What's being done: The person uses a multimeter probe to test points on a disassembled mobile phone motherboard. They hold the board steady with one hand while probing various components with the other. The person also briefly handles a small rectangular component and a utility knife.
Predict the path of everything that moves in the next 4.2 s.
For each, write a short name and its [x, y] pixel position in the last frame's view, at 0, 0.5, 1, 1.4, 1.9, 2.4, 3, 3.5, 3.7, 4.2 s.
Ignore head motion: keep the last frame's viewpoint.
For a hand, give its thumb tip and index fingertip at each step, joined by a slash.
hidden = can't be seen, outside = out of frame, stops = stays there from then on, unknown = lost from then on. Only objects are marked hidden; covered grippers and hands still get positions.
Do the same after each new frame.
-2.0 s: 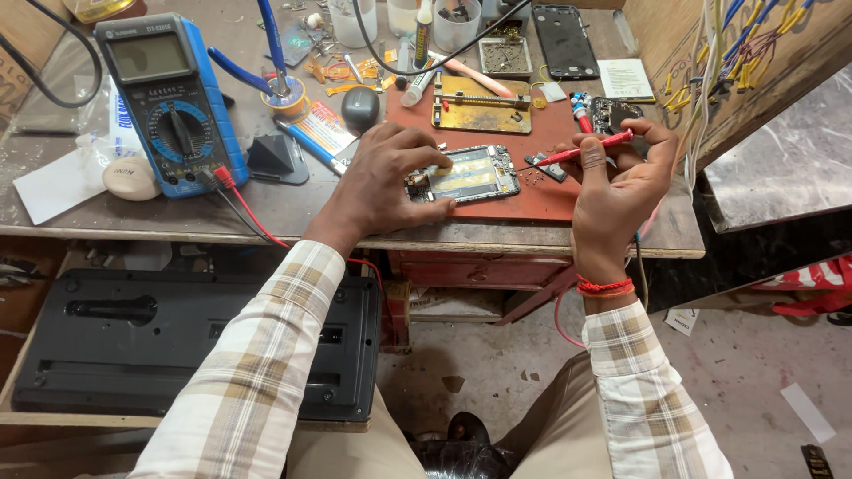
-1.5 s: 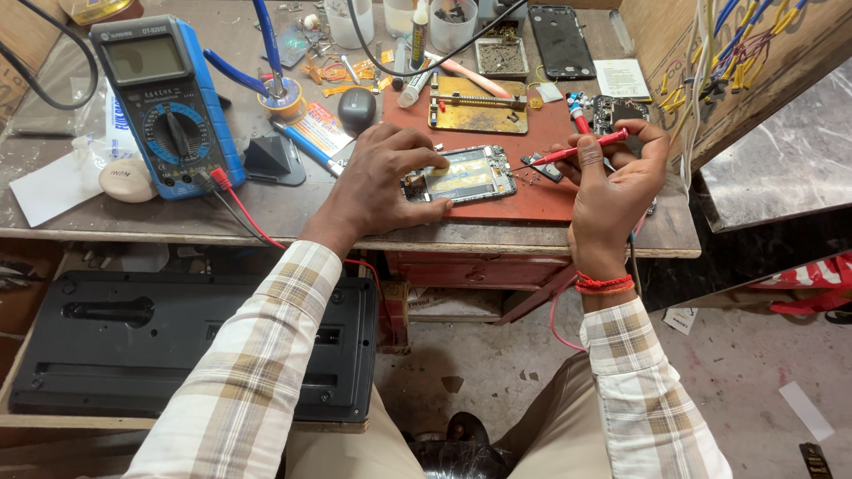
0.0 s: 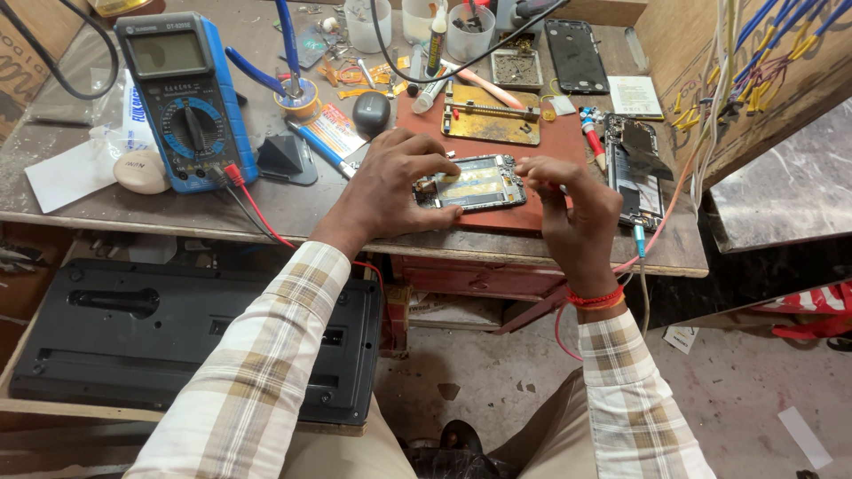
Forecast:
red probe-like screwdriver: hidden [572, 158] [582, 155] [518, 158] [505, 173] stops
left hand: [456, 215]/[452, 176] [461, 214]/[453, 133] [421, 219]/[403, 155] [416, 222]/[405, 166] stops
right hand: [537, 174]/[536, 171] [579, 146]/[616, 139] [593, 141]/[632, 142] [525, 141]/[565, 132] [512, 158]/[534, 146] [507, 162]/[529, 144] [502, 164]/[525, 144] [507, 156]/[529, 133] stops

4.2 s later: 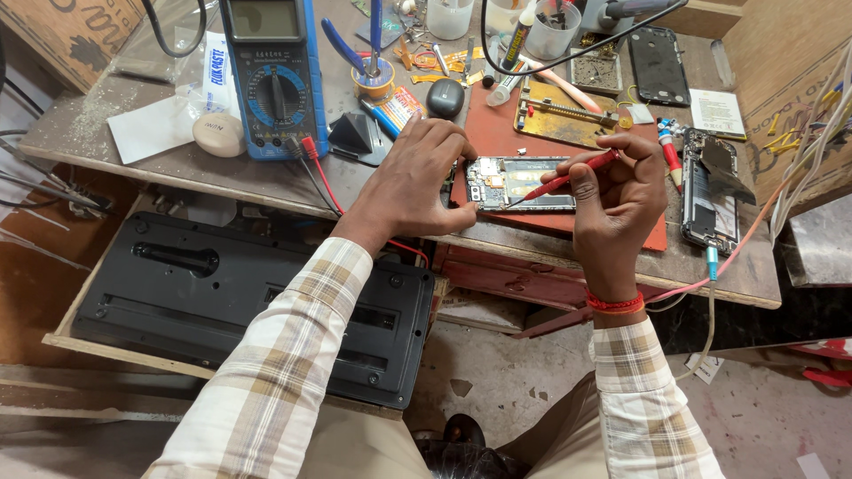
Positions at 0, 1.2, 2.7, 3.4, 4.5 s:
red probe-like screwdriver: [566, 178] [578, 178] [559, 178] [549, 169] [551, 168]
right hand: [577, 162]/[602, 142] [593, 155]/[613, 143] [565, 164]/[588, 143] [565, 160]/[585, 156] [566, 160]/[590, 157]

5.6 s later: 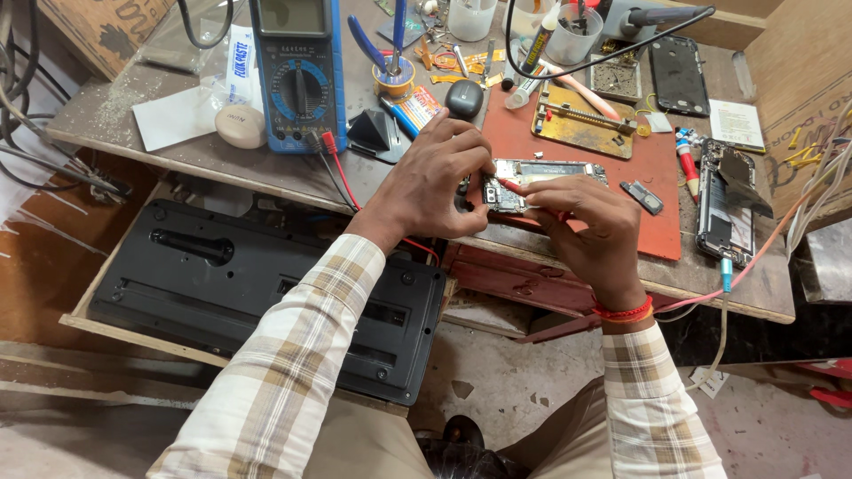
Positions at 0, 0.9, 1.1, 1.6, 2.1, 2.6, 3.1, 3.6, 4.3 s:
red probe-like screwdriver: [522, 192] [594, 163] [596, 165] [593, 164] [575, 169] [574, 166] [592, 155] [603, 152] [601, 157]
disassembled phone chassis with motherboard: [546, 184] [547, 189] [547, 189] [547, 189] [530, 193] [524, 188] stops
small rectangular metal shield: hidden hidden hidden hidden hidden hidden hidden [503, 121] [500, 144]
left hand: [481, 208]/[482, 177] [487, 147]/[494, 159] [494, 147]/[490, 167] [497, 148]/[490, 166] [468, 167]/[465, 175] [470, 166]/[468, 170] [476, 165]/[465, 166] [490, 128]/[484, 124] [484, 146]/[480, 141]
right hand: [530, 209]/[533, 198] [610, 157]/[620, 153] [611, 157]/[620, 154] [610, 157]/[619, 154] [589, 163]/[597, 160] [586, 161]/[592, 156] [597, 150]/[601, 153] [617, 145]/[622, 146] [615, 148]/[619, 149]

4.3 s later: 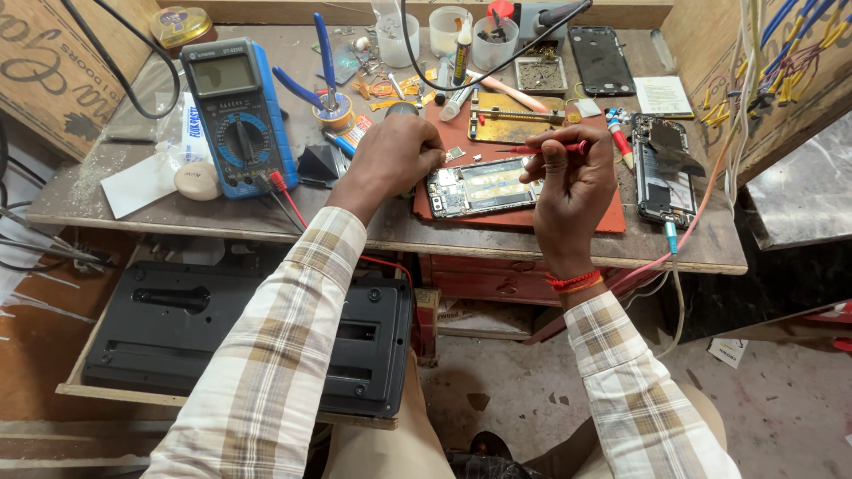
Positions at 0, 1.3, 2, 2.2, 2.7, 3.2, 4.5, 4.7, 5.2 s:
red probe-like screwdriver: [539, 149] [504, 150] [488, 160] [488, 161] [493, 156] [495, 158] [484, 162] stops
left hand: [440, 159]/[436, 156] [427, 181]/[431, 171] [433, 190]/[433, 183] [432, 190]/[434, 182] [466, 222]/[443, 168] [470, 224]/[443, 168] [478, 230]/[433, 179] [477, 228]/[434, 174] [471, 219]/[435, 177]
right hand: [549, 139]/[555, 139] [501, 146]/[530, 110] [485, 156]/[506, 131] [485, 155]/[508, 133] [492, 150]/[515, 131] [494, 151]/[516, 134] [490, 158]/[510, 149] [488, 158]/[509, 151] [491, 164]/[506, 158]

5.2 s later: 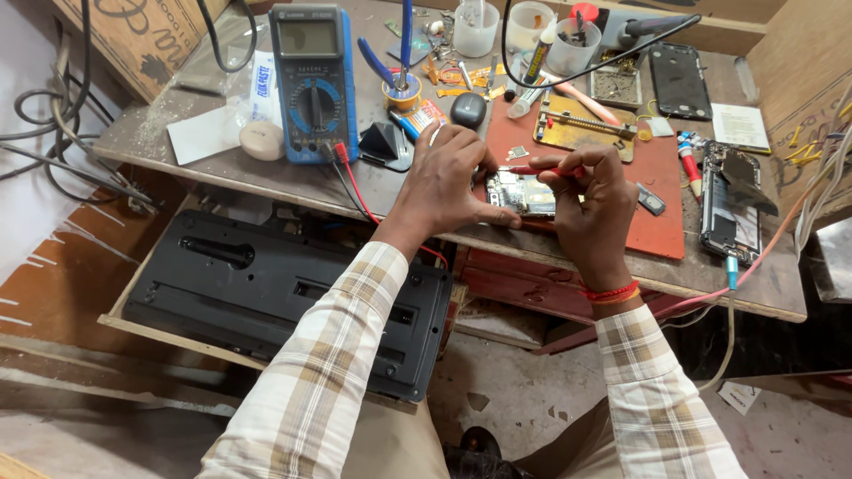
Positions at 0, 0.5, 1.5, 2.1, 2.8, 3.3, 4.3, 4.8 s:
red probe-like screwdriver: [541, 170] [542, 171] [555, 159] [558, 161] [557, 159] [550, 161] [542, 171] [556, 170]
left hand: [516, 221]/[487, 172] [517, 224]/[487, 178] [486, 163]/[488, 163] [479, 151]/[489, 156] [483, 159]/[482, 166] [481, 161]/[487, 134] [486, 174]/[487, 118] [488, 174]/[494, 121]
right hand: [548, 168]/[567, 165] [556, 172]/[569, 167] [560, 156]/[582, 153] [559, 157]/[581, 156] [561, 154]/[584, 153] [555, 157]/[577, 153] [553, 170]/[575, 169] [561, 165]/[582, 161]

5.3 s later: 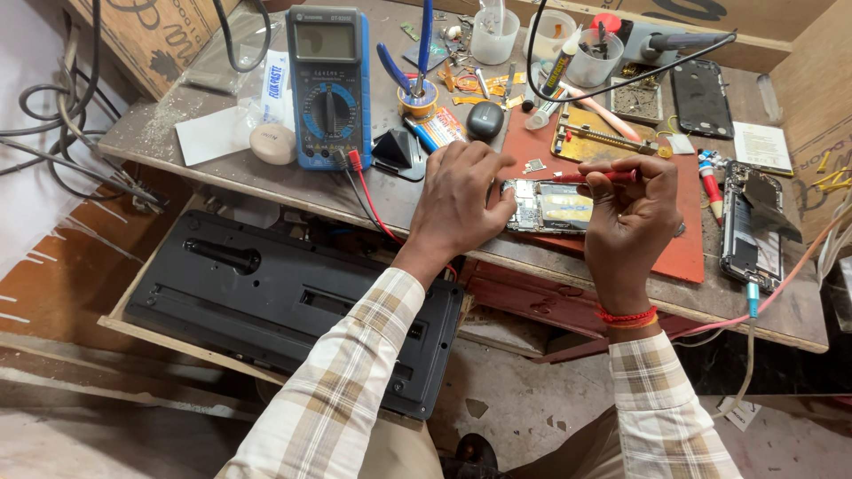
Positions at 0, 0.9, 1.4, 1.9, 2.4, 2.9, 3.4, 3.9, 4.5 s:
red probe-like screwdriver: [586, 177] [583, 178] [585, 178] [592, 177] [591, 178] [590, 178] [576, 180] [561, 184] [562, 186]
left hand: [511, 190]/[510, 163] [509, 193]/[504, 184] [509, 194]/[502, 183] [509, 192]/[504, 184] [510, 193]/[503, 184] [497, 179]/[509, 153] [488, 182]/[504, 129] stops
right hand: [592, 169]/[616, 168] [586, 170]/[608, 167] [592, 168]/[614, 162] [598, 168]/[619, 163] [601, 168]/[618, 163] [597, 169]/[617, 162] [582, 172]/[604, 163] [567, 179]/[583, 174] [570, 181]/[586, 175]

